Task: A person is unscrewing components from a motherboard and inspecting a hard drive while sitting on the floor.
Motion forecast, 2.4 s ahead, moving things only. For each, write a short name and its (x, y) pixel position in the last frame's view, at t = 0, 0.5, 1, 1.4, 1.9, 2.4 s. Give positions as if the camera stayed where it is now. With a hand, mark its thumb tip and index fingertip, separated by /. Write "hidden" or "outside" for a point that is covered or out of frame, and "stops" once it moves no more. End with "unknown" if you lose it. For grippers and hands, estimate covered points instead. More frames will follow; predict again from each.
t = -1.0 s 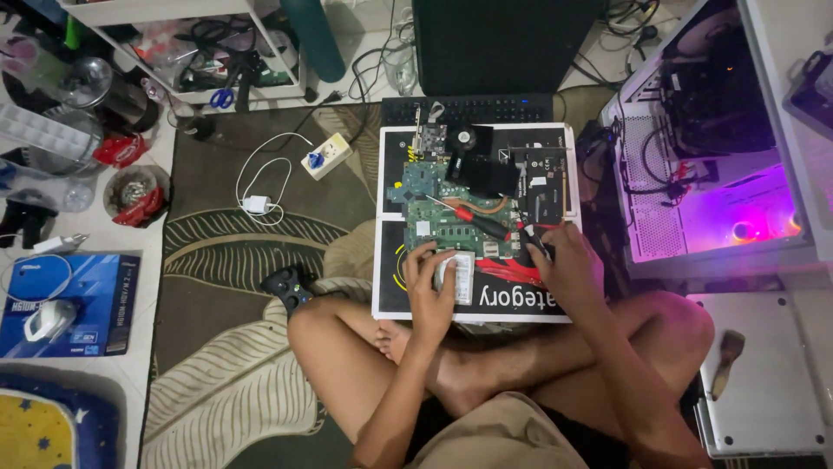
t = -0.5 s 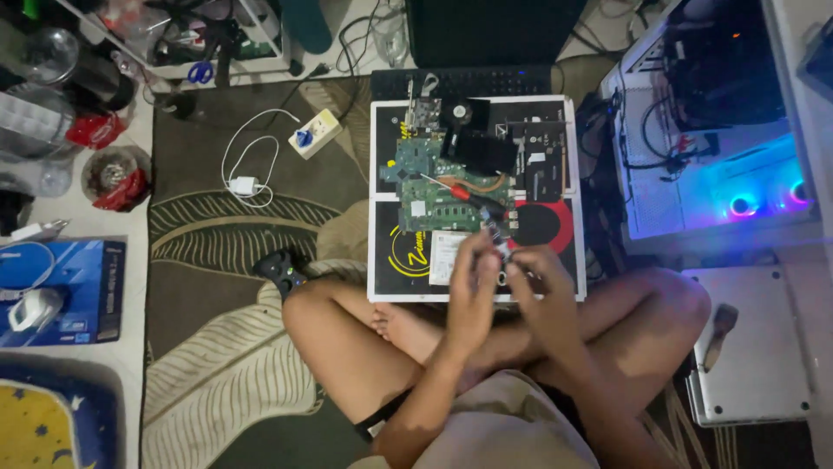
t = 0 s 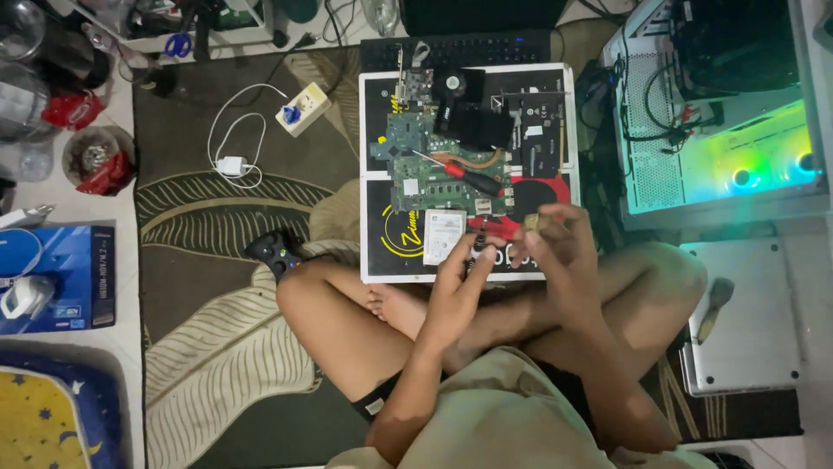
black and silver precision screwdriver: (476, 248) (467, 267) (476, 268) (475, 276) stops
small yellowish screwdriver cap: (534, 223) (533, 238) (515, 258) (503, 267) (507, 273) (502, 275)
left hand: (493, 249)/(506, 239) (486, 272)/(488, 254) (492, 281)/(496, 259) (490, 287)/(483, 266) (495, 294)/(476, 274) (487, 293)/(483, 270)
right hand: (535, 235)/(546, 208) (534, 249)/(525, 228) (527, 267)/(509, 252) (516, 273)/(504, 258) (512, 276)/(504, 265) (520, 275)/(507, 267)

